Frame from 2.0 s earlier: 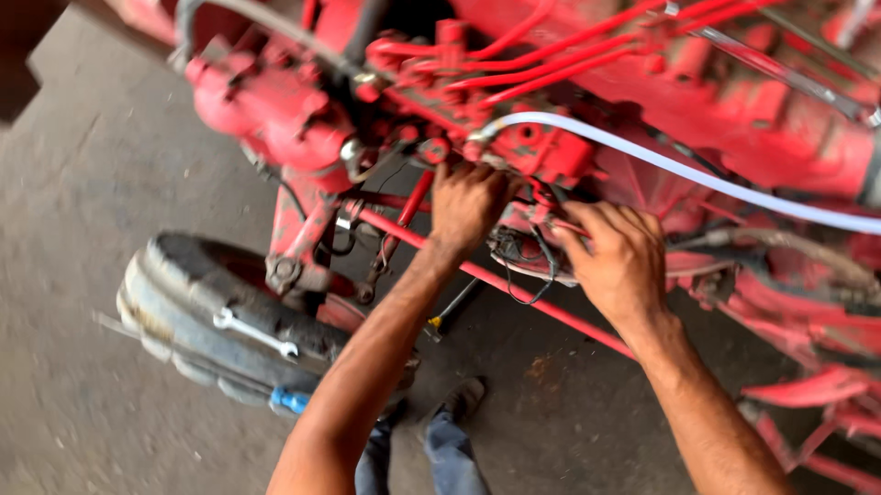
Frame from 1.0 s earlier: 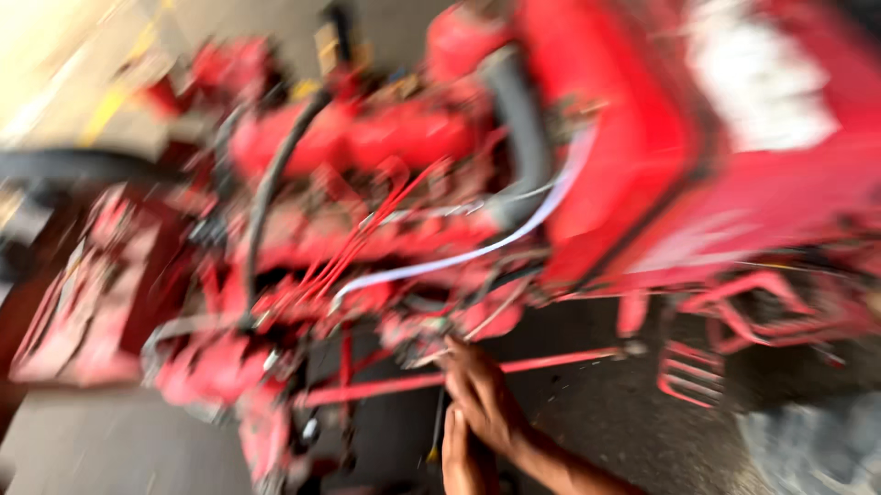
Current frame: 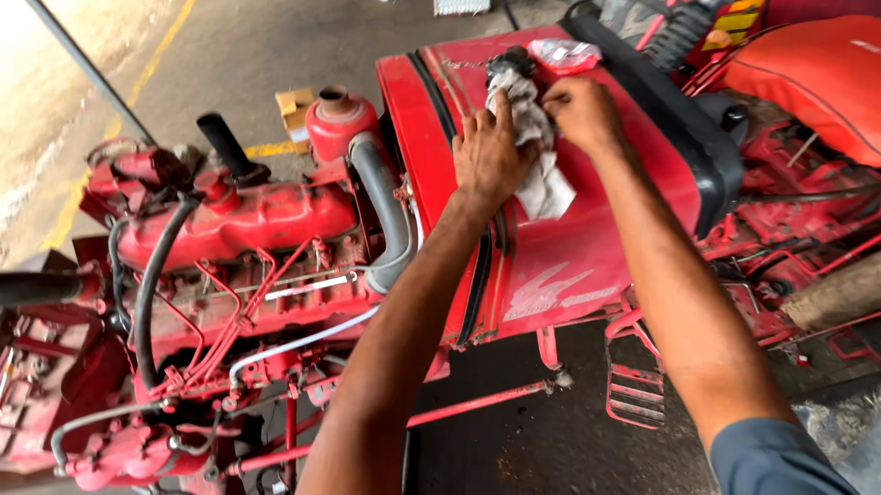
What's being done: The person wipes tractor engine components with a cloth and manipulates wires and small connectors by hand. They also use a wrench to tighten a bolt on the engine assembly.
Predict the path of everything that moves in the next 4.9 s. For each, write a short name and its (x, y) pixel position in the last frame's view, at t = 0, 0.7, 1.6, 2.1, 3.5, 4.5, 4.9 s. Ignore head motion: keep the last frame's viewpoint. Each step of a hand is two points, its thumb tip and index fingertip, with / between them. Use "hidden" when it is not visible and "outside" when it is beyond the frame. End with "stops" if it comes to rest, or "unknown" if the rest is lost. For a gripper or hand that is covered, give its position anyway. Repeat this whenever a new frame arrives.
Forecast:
white cloth rag: (531, 148) (416, 278) (492, 309) hidden outside stops
small open-end wrench with yellow band: hidden (542, 105) (510, 159) outside (296, 369) (293, 376) (292, 379)
left hand: (532, 142)/(499, 89) (401, 185)/(418, 185) (476, 225)/(483, 224) outside (294, 381)/(295, 365) (290, 390)/(285, 382) (291, 390)/(285, 384)
right hand: (549, 105)/(549, 97) (568, 99)/(572, 101) (522, 159)/(525, 159) (328, 494)/(324, 494) (319, 351)/(325, 346) (328, 356)/(322, 360) (327, 359)/(324, 364)

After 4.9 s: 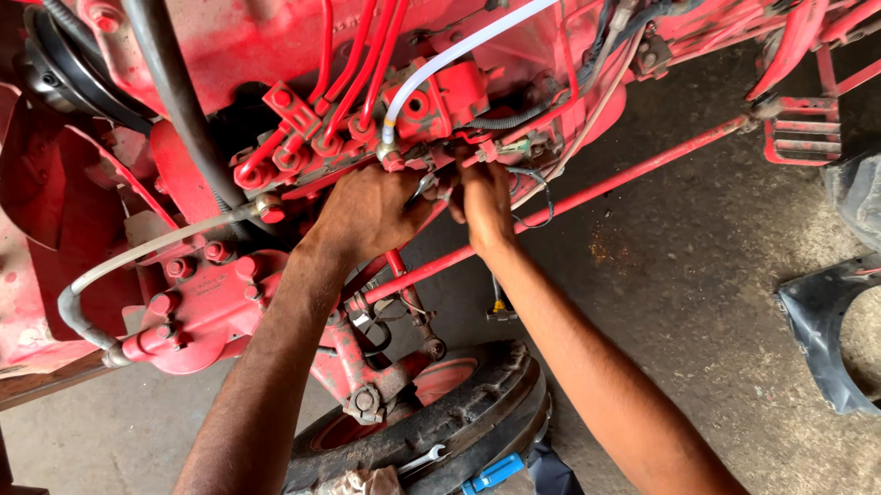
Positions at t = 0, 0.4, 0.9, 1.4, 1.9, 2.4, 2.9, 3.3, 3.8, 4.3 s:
right hand: (460, 148)/(449, 159) (461, 142)/(450, 160) (458, 141)/(449, 153) (460, 140)/(447, 161) (461, 143)/(449, 158) (456, 151)/(450, 161) (464, 144)/(454, 170) (457, 147)/(455, 163) (494, 132)/(487, 140) (492, 138)/(485, 142)

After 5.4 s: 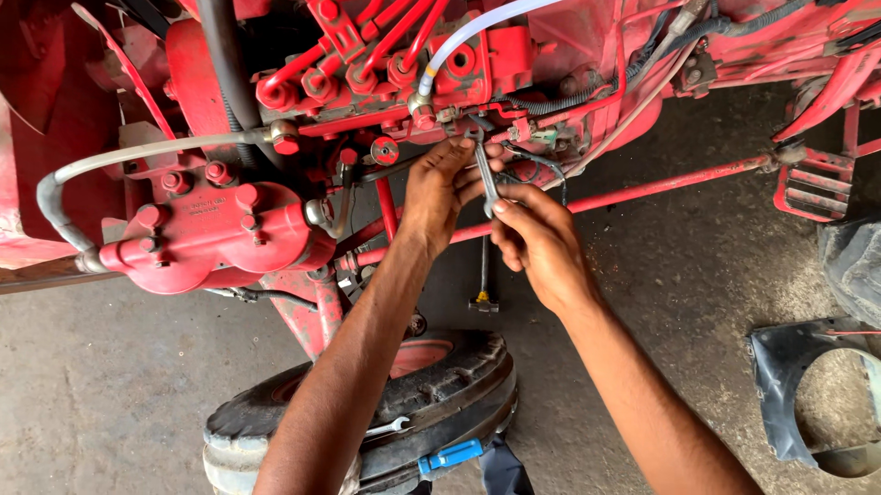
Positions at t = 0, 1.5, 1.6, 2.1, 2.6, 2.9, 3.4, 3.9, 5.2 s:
small open-end wrench with yellow band: (486, 175) (543, 145) (548, 138) (544, 133) (528, 167) (537, 156) (544, 132) (515, 194) (527, 158)
left hand: (463, 140)/(479, 145) (455, 171)/(482, 145) (454, 168)/(488, 139) (455, 173)/(478, 151) (457, 175)/(479, 149) (457, 174)/(487, 141) (456, 173)/(483, 143) (454, 173)/(475, 152) (455, 180)/(468, 166)
right hand: (504, 203)/(495, 208) (533, 147)/(544, 125) (539, 142)/(549, 118) (555, 131)/(561, 122) (518, 166)/(529, 163) (524, 157)/(535, 143) (536, 142)/(538, 124) (527, 190)/(519, 181) (526, 158)/(515, 158)

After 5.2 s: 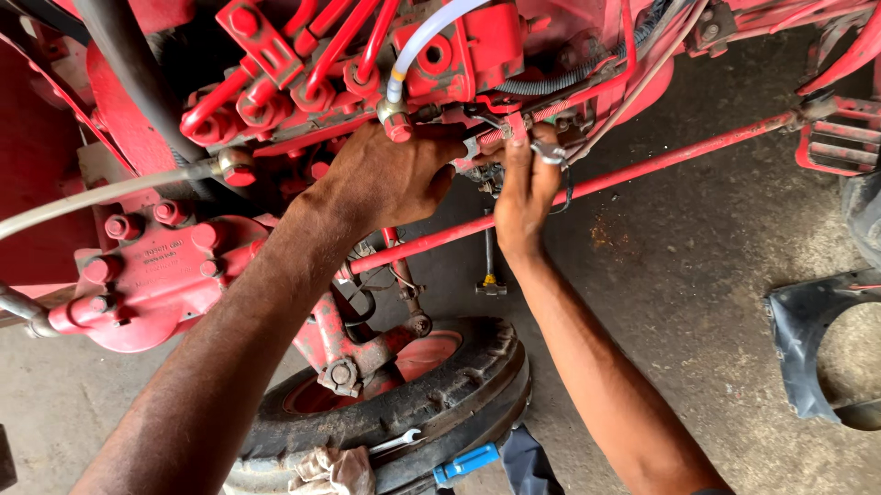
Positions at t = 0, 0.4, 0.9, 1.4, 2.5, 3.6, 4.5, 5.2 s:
small open-end wrench with yellow band: (520, 136) (532, 116) (530, 140) (514, 139) (534, 125) (539, 93) (517, 168) (591, 133)
left hand: (437, 172)/(451, 153) (441, 172)/(461, 144) (437, 173)/(452, 149) (440, 171)/(464, 142) (443, 173)/(458, 148) (445, 177)/(448, 164) (446, 175)/(442, 161) (456, 160)/(466, 123)
right hand: (519, 136)/(506, 137) (523, 125)/(511, 117) (518, 139)/(509, 129) (506, 136)/(498, 128) (520, 126)/(515, 110) (525, 95)/(517, 90) (540, 141)/(521, 157) (614, 148)/(593, 130)

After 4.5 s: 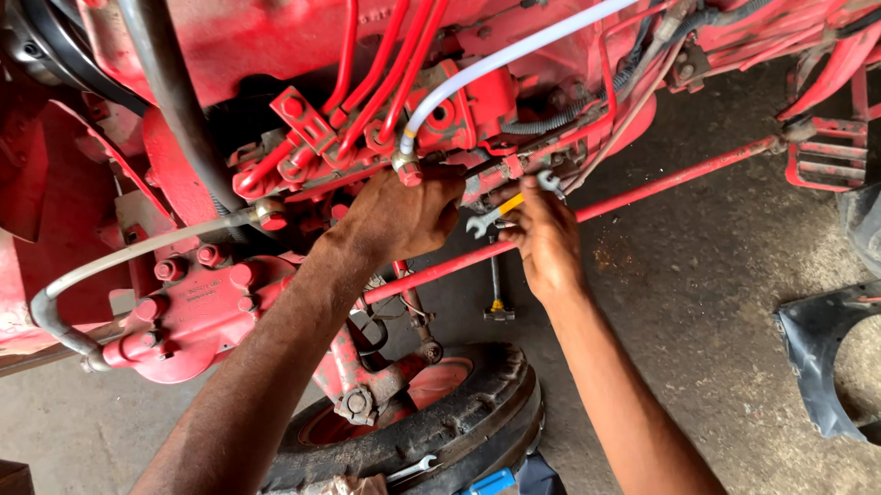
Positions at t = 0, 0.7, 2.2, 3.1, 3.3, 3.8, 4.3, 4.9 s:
small open-end wrench with yellow band: (511, 205) (573, 172) (540, 173) (535, 151) (542, 156) (526, 165) (551, 157) (539, 154)
left hand: (446, 214)/(442, 202) (456, 201)/(462, 167) (503, 182)/(520, 170) (510, 173)/(503, 171) (519, 174)/(495, 174) (517, 172)/(509, 167) (520, 176)/(523, 166) (506, 177)/(492, 177)
right hand: (529, 181)/(514, 196) (594, 184)/(574, 170) (571, 175)/(541, 162) (547, 161)/(540, 148) (559, 156)/(555, 146) (576, 123)/(555, 121) (568, 158)/(574, 155) (543, 155)/(525, 141)

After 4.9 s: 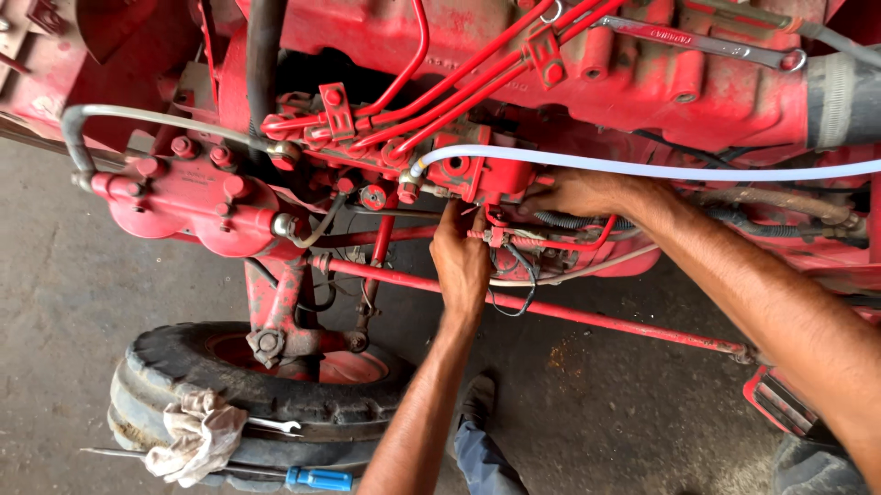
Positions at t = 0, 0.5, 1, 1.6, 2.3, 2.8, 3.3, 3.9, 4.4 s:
small open-end wrench with yellow band: (529, 209) (527, 205) (533, 224) (569, 199) (555, 215) (542, 229) stops
left hand: (484, 208)/(475, 202) (485, 206)/(473, 198) (486, 212)/(498, 214) (510, 225)/(519, 193) (511, 228)/(504, 194) (496, 219)/(511, 224) (494, 218)/(506, 224) (496, 226)/(500, 213) (492, 218)/(506, 221)
right hand: (531, 211)/(524, 190) (560, 217)/(538, 217) (552, 238)/(554, 232) (589, 216)/(582, 213) (606, 213)/(602, 202) (562, 245)/(571, 239) (564, 244)/(559, 236) (559, 238)/(553, 230) (549, 249)/(550, 243)

